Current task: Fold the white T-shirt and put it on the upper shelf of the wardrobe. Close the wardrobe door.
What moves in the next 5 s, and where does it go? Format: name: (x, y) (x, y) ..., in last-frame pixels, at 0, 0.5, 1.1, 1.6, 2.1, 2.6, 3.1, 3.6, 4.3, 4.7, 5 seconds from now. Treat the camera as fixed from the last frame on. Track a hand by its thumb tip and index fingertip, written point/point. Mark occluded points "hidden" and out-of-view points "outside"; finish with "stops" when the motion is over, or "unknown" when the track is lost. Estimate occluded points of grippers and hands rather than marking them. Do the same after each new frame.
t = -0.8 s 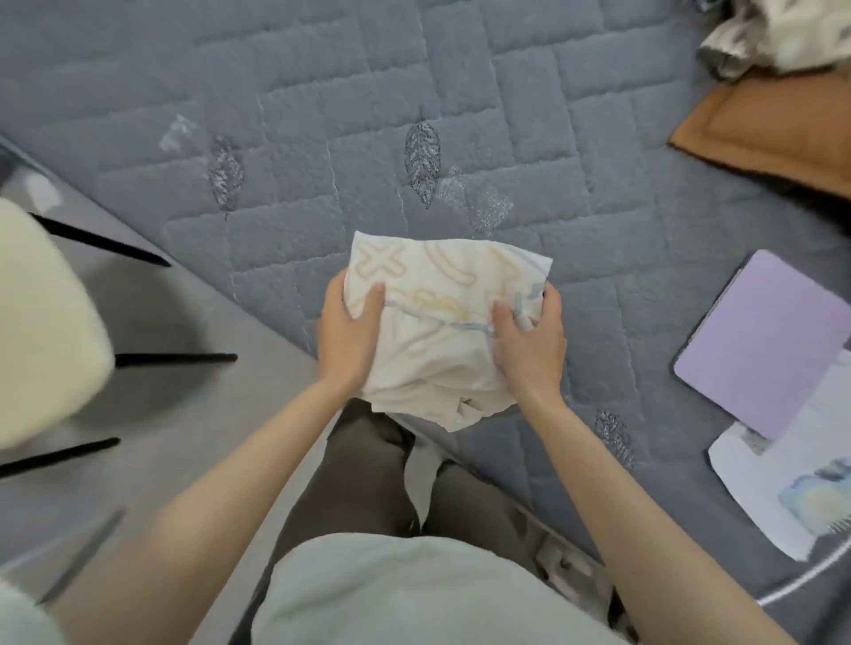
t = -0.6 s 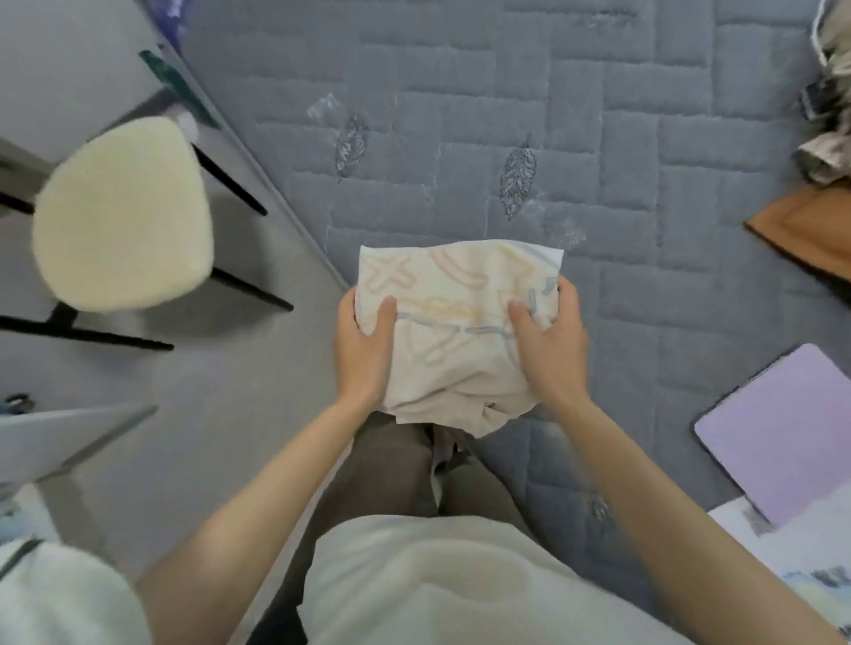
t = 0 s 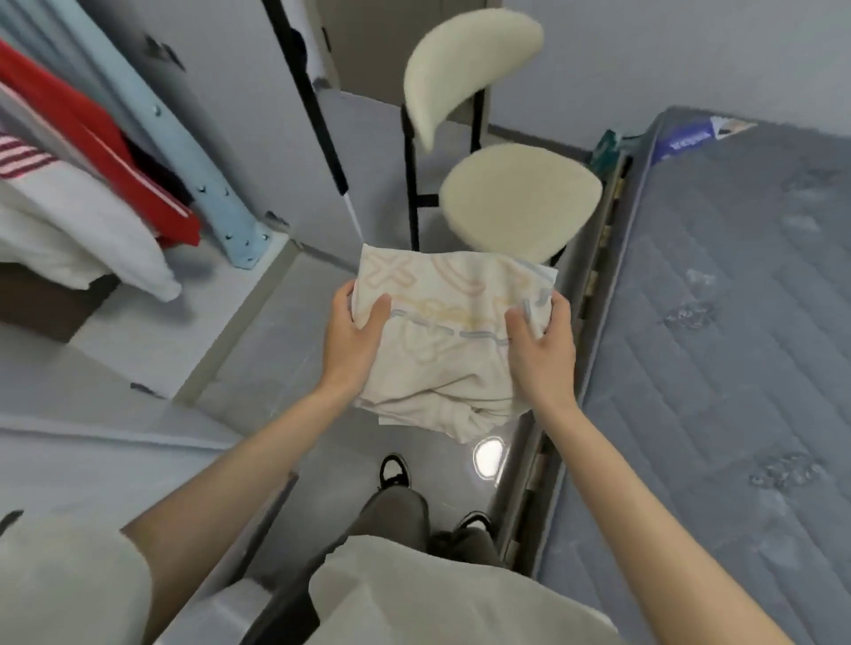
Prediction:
folded white T-shirt: (449, 340) (168, 138) outside outside outside outside outside stops
left hand: (385, 293)/(367, 280) (34, 93)/(9, 89) outside unknown
right hand: (515, 310)/(527, 293) (195, 54)/(205, 31) outside unknown

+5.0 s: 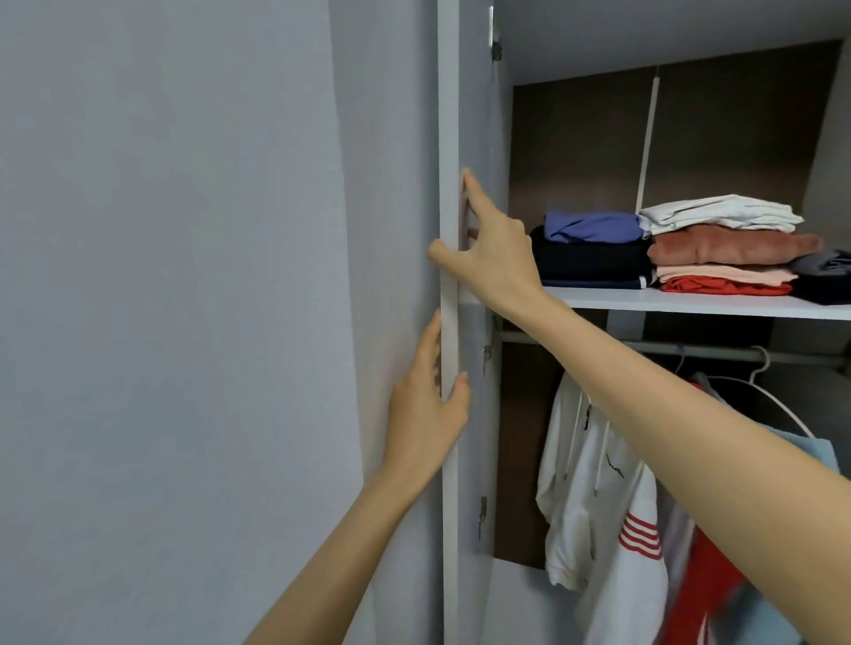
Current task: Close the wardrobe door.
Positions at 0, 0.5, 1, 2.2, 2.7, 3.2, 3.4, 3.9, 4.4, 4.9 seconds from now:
plain white wardrobe door: (467, 326) (551, 309) (587, 277) (591, 293) stops
left hand: (466, 371)/(438, 311) (577, 361)/(585, 329) (668, 348)/(638, 287) (667, 310)/(649, 276) (738, 335)/(721, 286) outside outside outside outside outside
right hand: (428, 244)/(467, 170) (610, 238)/(607, 193) (726, 237)/(719, 213) (737, 244)/(731, 229) outside outside outside outside outside outside

